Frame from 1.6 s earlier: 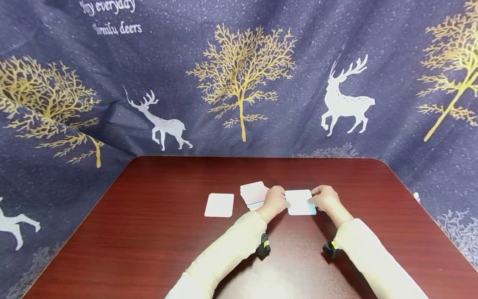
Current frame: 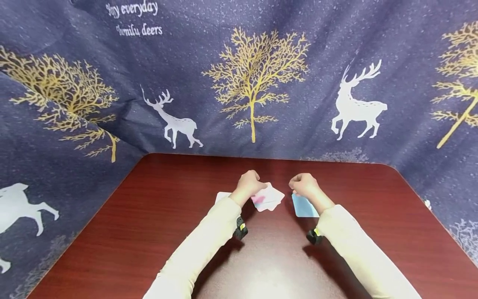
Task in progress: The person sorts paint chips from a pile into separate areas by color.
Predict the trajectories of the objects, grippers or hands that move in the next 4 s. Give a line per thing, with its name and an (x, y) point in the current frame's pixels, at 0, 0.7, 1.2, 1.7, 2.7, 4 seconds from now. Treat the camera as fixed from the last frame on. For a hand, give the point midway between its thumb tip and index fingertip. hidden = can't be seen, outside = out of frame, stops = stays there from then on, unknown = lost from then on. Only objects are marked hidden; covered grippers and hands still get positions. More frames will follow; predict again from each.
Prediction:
pink square paint chip: (267, 194) (261, 194) (263, 194) (263, 192) (265, 191) (242, 193)
left hand: (262, 184) (251, 192) (251, 190) (251, 190) (253, 189) (231, 189)
right hand: (291, 185) (273, 189) (273, 189) (274, 189) (274, 193) (252, 192)

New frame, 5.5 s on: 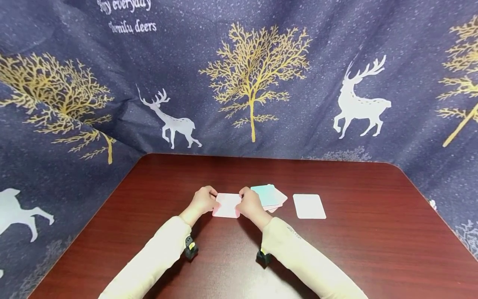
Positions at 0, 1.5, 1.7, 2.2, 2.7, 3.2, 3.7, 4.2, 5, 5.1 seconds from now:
light blue square paint chip: (264, 196) (264, 196) (264, 197) (264, 196) (264, 196) (264, 195) (264, 193) (267, 191) (278, 189) (282, 188)
left hand: (216, 202) (242, 187) (246, 188) (249, 189) (253, 193) (252, 189) (251, 187) (254, 188) (266, 189) (269, 188)
right hand: (239, 205) (263, 186) (269, 185) (274, 186) (274, 189) (273, 189) (273, 188) (276, 187) (288, 184) (291, 184)

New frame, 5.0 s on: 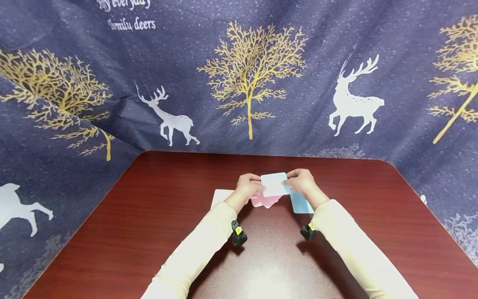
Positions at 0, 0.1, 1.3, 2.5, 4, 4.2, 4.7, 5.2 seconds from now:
light blue square paint chip: (275, 184) (278, 184) (304, 194) (307, 201) stops
left hand: (263, 185) (266, 184) (292, 194) (295, 201) (254, 186) (252, 189) stops
right hand: (284, 180) (288, 180) (314, 191) (314, 198) (280, 182) (273, 185) (269, 189) (270, 189)

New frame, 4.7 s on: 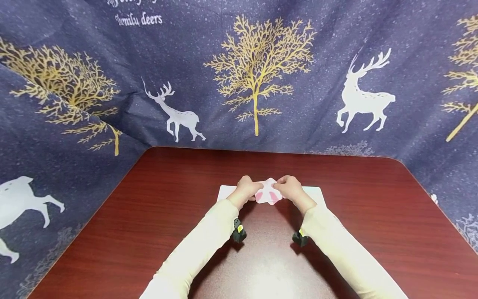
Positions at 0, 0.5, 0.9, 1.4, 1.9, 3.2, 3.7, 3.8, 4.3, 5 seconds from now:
pink square paint chip: (269, 192) (268, 191) (267, 190) (268, 189) (260, 188) (235, 193) (231, 195) stops
left hand: (258, 186) (257, 186) (255, 192) (256, 187) (248, 185) (225, 189) (221, 192) (221, 192) (219, 193) (221, 183)
right hand: (275, 186) (276, 186) (278, 189) (278, 188) (271, 189) (246, 195) (242, 198) (243, 198) (243, 199) (251, 188)

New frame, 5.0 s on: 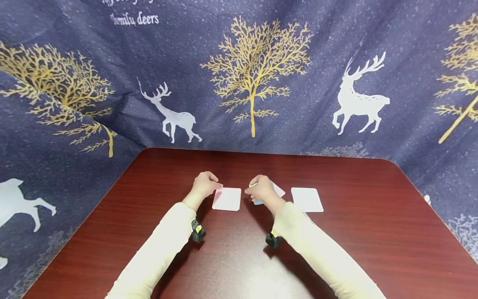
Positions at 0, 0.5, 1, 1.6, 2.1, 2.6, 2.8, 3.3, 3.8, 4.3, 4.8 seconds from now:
light blue square paint chip: (264, 194) (264, 194) (263, 193) (263, 193) (263, 192) (263, 191) (263, 190) (268, 188) (277, 185) (290, 185) (303, 188)
left hand: (218, 185) (234, 180) (246, 186) (252, 193) (250, 192) (247, 190) (248, 188) (254, 186) (264, 184) (276, 184) (288, 187)
right hand: (248, 190) (265, 182) (274, 184) (273, 187) (272, 186) (273, 188) (274, 188) (279, 185) (289, 184) (301, 184) (313, 186)

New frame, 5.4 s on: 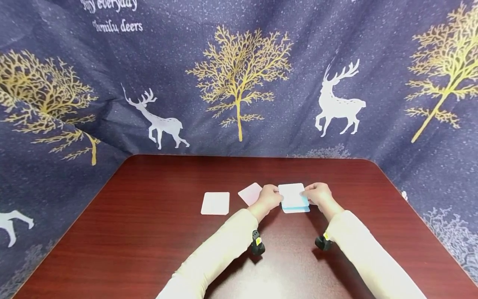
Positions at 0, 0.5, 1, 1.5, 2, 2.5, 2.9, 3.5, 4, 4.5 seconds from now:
left hand: (279, 200) (278, 200) (282, 199) (277, 193) (259, 190) (249, 194) stops
right hand: (302, 194) (302, 199) (304, 199) (301, 193) (285, 184) (268, 186) (264, 186) (263, 192) (265, 194) (267, 194)

